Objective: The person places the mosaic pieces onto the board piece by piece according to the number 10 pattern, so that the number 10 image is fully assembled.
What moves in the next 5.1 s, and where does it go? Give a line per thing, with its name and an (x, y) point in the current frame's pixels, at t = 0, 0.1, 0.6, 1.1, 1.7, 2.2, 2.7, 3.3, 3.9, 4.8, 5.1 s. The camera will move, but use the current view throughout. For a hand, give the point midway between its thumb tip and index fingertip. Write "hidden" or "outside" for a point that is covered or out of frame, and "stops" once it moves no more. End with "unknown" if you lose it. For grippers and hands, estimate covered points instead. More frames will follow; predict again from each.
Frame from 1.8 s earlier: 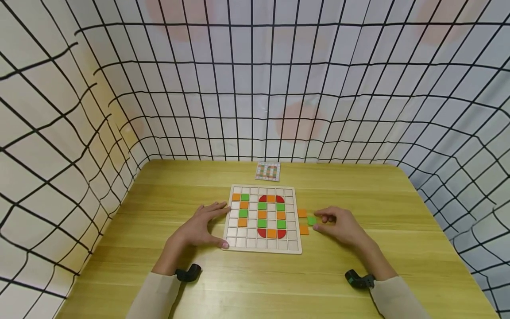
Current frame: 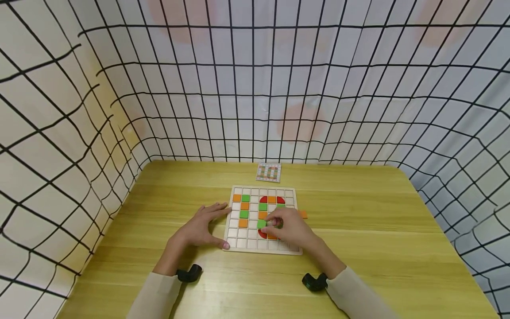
green square mosaic tile: (262, 224) (256, 225) (245, 231) stops
orange square mosaic tile: (303, 214) (303, 214) (303, 214) (303, 214) (303, 214) (303, 214) (303, 214) (303, 214) (303, 216) (291, 210) (275, 213)
right hand: (267, 227) (262, 228) (249, 233) (247, 234) (248, 234) (265, 227) (299, 215) (308, 215) (308, 217) (296, 213) (280, 216)

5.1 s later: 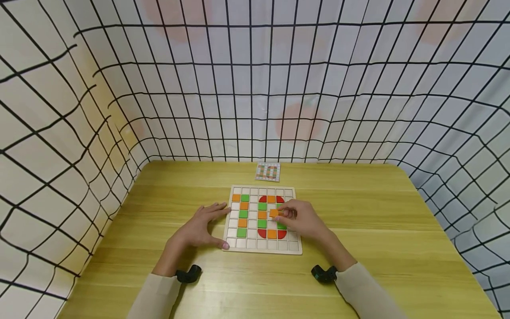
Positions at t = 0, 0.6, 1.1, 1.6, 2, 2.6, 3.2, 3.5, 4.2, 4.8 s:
orange square mosaic tile: (274, 213) (244, 223) (234, 230) stops
right hand: (280, 216) (250, 224) (239, 232) (237, 233) (237, 232) (254, 225) (287, 218) (301, 220) (309, 228) (310, 227)

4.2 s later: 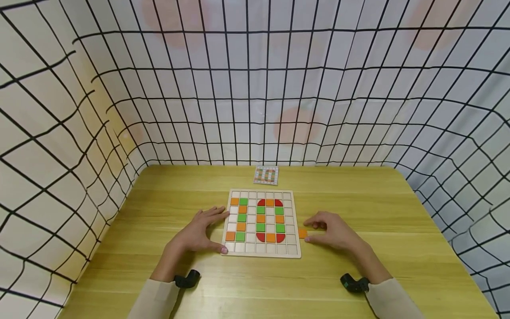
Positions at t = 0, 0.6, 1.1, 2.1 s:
orange square mosaic tile: (303, 234) (304, 229) (298, 222) (255, 233)
right hand: (307, 231) (309, 230) (303, 225) (262, 236)

